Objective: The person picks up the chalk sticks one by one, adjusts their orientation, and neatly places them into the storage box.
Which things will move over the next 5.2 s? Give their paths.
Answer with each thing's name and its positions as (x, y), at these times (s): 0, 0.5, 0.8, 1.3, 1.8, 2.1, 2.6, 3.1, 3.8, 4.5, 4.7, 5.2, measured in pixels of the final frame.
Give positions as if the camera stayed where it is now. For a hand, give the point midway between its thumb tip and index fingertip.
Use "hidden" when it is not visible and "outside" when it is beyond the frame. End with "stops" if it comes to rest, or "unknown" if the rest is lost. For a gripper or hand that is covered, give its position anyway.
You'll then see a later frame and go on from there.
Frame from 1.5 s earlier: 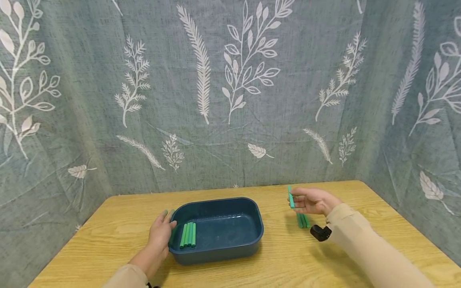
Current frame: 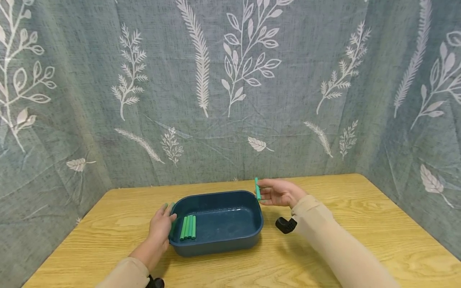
green chalk stick: (258, 190) (246, 190) (240, 191) (226, 197) (215, 206) (211, 212) (203, 223) (197, 226) stops
right hand: (246, 183) (235, 183) (229, 184) (216, 191) (207, 199) (203, 206) (194, 214) (192, 216) (219, 198) (256, 191) (266, 190) (283, 193)

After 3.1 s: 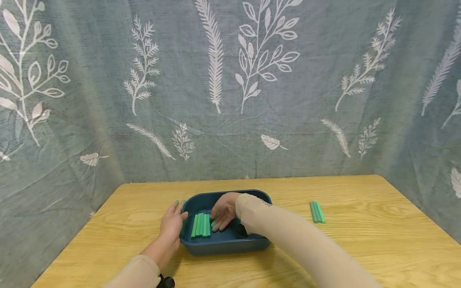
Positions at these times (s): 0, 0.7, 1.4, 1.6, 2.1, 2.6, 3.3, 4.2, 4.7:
right hand: (203, 214) (231, 197) (269, 191) (279, 191) (297, 193) (307, 196) (311, 201) (308, 204) (308, 205)

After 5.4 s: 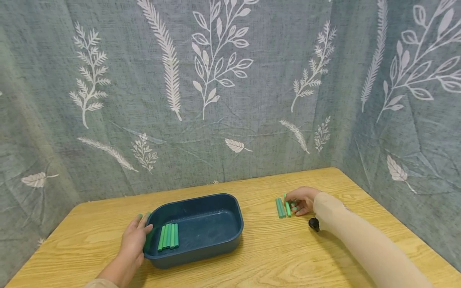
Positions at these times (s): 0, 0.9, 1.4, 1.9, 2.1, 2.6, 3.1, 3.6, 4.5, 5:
light green chalk stick: (287, 207) (287, 196) (279, 193) (265, 192) (260, 192) (246, 193) (230, 191) (215, 191) (191, 218) (190, 227)
right hand: (275, 199) (275, 191) (267, 188) (254, 187) (249, 187) (236, 188) (220, 185) (205, 186) (183, 210) (181, 220)

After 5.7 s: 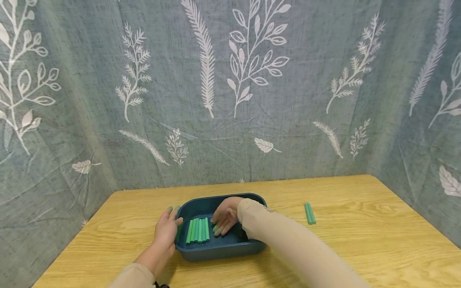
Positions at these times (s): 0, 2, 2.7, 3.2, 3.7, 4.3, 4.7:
right hand: (204, 218) (275, 193) (291, 196) (298, 197) (298, 202) (298, 207) (300, 205)

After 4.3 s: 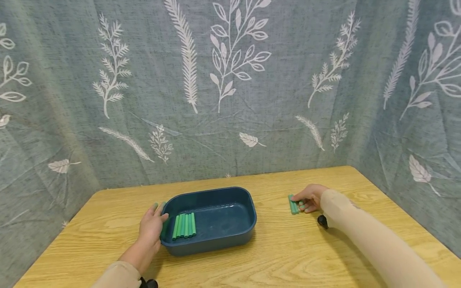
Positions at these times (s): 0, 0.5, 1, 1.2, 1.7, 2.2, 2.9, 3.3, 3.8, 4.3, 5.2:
green chalk stick: (295, 206) (297, 204) (299, 202) (299, 200) (300, 193) (295, 189) (282, 187) (272, 186) (256, 189) (239, 191) (219, 194)
right hand: (282, 200) (284, 198) (288, 196) (287, 195) (286, 189) (282, 184) (269, 182) (260, 182) (245, 183) (228, 185) (210, 189)

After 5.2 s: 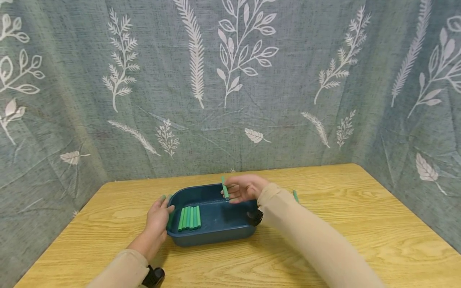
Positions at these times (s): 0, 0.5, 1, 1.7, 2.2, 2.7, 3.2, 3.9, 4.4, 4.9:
green chalk stick: (225, 189) (217, 193) (209, 200) (209, 211) (203, 215) stops
right hand: (215, 183) (208, 188) (202, 194) (201, 206) (199, 205) (204, 191) (222, 184) (247, 182) (262, 180) (274, 182)

